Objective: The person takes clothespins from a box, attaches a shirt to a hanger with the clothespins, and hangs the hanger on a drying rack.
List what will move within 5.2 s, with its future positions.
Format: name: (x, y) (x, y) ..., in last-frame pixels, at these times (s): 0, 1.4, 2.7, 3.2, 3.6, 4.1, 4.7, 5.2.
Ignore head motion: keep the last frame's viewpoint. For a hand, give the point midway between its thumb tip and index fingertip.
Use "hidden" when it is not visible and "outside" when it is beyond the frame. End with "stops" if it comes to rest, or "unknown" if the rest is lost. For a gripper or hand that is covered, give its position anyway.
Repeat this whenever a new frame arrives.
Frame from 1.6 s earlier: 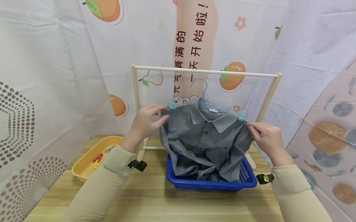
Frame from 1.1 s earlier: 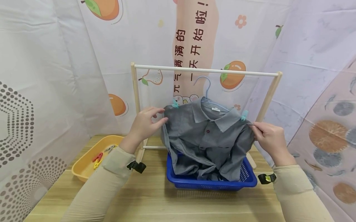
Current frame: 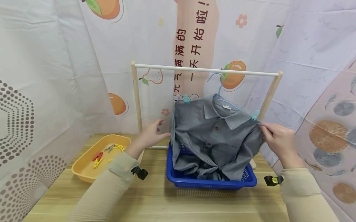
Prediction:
grey shirt clipped to a blue hanger: (215, 134) (222, 134) (228, 136) stops
blue plastic basket: (211, 176) (212, 175) (217, 177) (222, 179) stops
left hand: (165, 127) (169, 149) (175, 152) (180, 154) (181, 154) (181, 154) (177, 145) (178, 135)
right hand: (262, 126) (270, 129) (277, 131) stops

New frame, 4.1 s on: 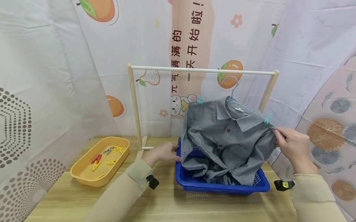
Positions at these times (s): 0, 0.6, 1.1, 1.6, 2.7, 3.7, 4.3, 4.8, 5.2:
left hand: (179, 155) (175, 145) (176, 136) (178, 131) (197, 138) (212, 150) (215, 154) stops

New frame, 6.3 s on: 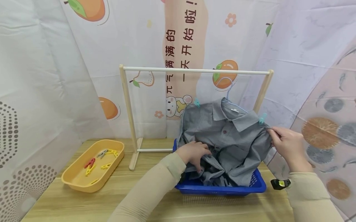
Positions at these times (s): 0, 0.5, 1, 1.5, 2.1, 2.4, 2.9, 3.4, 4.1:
left hand: (206, 165) (202, 168) (202, 165) (204, 162) (203, 160) (203, 158) (205, 154) (206, 151) (206, 142)

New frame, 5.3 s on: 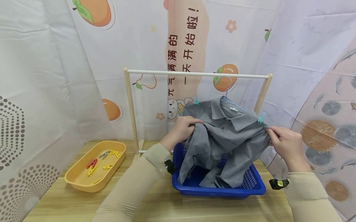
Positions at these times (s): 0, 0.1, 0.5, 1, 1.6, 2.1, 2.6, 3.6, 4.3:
grey shirt clipped to a blue hanger: (221, 136) (220, 136) (219, 135) (214, 134) (206, 134) (198, 133) (191, 132) (174, 130) (163, 128)
left hand: (198, 124) (197, 123) (192, 118) (183, 112) (169, 108) (161, 105) (153, 103) (134, 102) (121, 101)
right hand: (269, 130) (268, 130) (267, 130) (264, 129) (255, 128) (247, 126) (239, 125) (221, 122) (209, 119)

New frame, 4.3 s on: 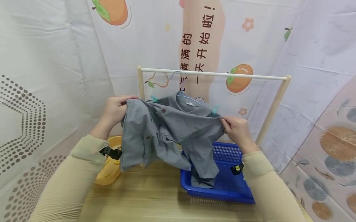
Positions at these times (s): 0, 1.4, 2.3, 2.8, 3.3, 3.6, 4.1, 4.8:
grey shirt clipped to a blue hanger: (174, 128) (177, 130) (188, 136) (189, 136) (191, 136) (193, 135) (196, 135) (201, 132)
left hand: (134, 99) (133, 107) (138, 128) (138, 125) (144, 126) (152, 127) (172, 132) (198, 145)
right hand: (221, 121) (226, 119) (230, 121) (231, 121) (234, 121) (236, 121) (239, 121) (240, 120)

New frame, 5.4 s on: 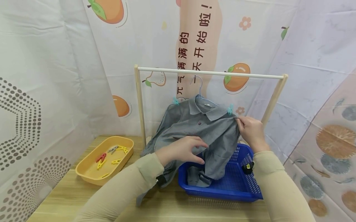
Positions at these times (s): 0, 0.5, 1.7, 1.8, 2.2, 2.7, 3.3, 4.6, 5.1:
left hand: (206, 157) (210, 164) (209, 171) (209, 171) (208, 174) (209, 171) (209, 174) (212, 167) (212, 165)

